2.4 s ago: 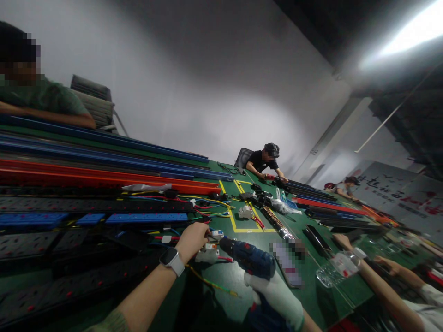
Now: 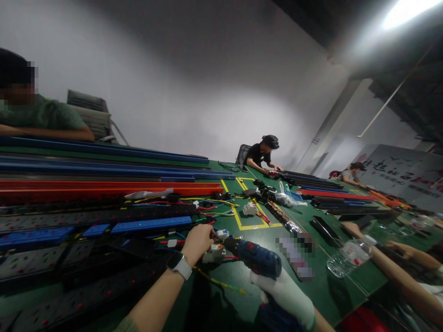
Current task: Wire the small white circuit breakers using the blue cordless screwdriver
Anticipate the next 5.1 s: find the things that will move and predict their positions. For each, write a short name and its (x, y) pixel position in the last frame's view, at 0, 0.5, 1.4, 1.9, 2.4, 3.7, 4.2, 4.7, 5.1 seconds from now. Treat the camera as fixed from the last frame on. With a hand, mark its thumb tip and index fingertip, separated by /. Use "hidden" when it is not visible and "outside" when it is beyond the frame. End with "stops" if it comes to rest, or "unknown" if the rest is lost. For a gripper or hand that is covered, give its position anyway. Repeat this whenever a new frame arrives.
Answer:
right hand: (251, 273)/(249, 261) (252, 274)/(251, 268) (251, 274)/(249, 265) (252, 274)/(253, 269) (251, 273)/(251, 268) (251, 272)/(249, 263) stops

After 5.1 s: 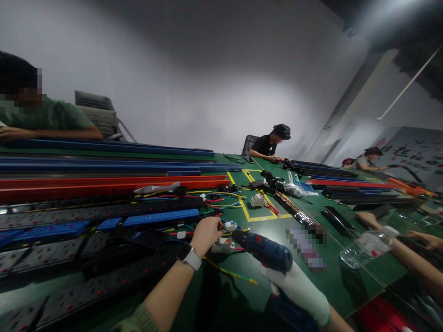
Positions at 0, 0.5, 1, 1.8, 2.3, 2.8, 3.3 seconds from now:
right hand: (260, 264)/(259, 254) (260, 263)/(258, 251) (260, 263)/(259, 253) (259, 262)/(260, 259) (260, 264)/(261, 259) (259, 265)/(261, 261) (259, 263)/(261, 263)

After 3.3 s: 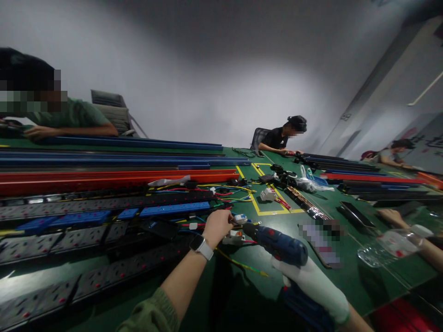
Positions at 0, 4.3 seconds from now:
blue cordless screwdriver: (280, 245) (283, 191)
left hand: (231, 223)/(232, 221) (235, 227)/(237, 229)
right hand: (272, 257)/(274, 258) (289, 201)/(290, 200)

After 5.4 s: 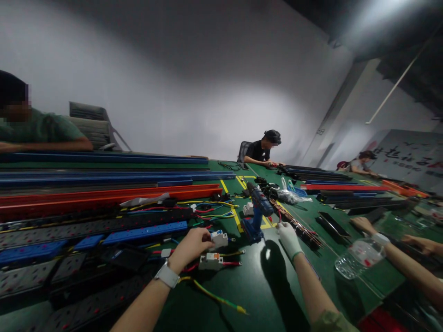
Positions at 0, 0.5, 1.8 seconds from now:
short red wire: hidden (238, 232) (233, 240)

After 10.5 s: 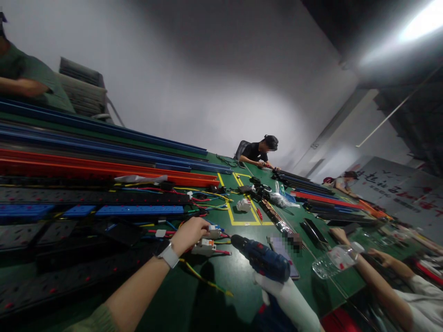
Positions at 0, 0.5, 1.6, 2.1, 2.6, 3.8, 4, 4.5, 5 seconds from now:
right hand: (255, 271)/(252, 263) (254, 273)/(252, 265) (254, 271)/(252, 264) (255, 272)/(253, 263) (254, 272)/(252, 275) (254, 272)/(252, 263) stops

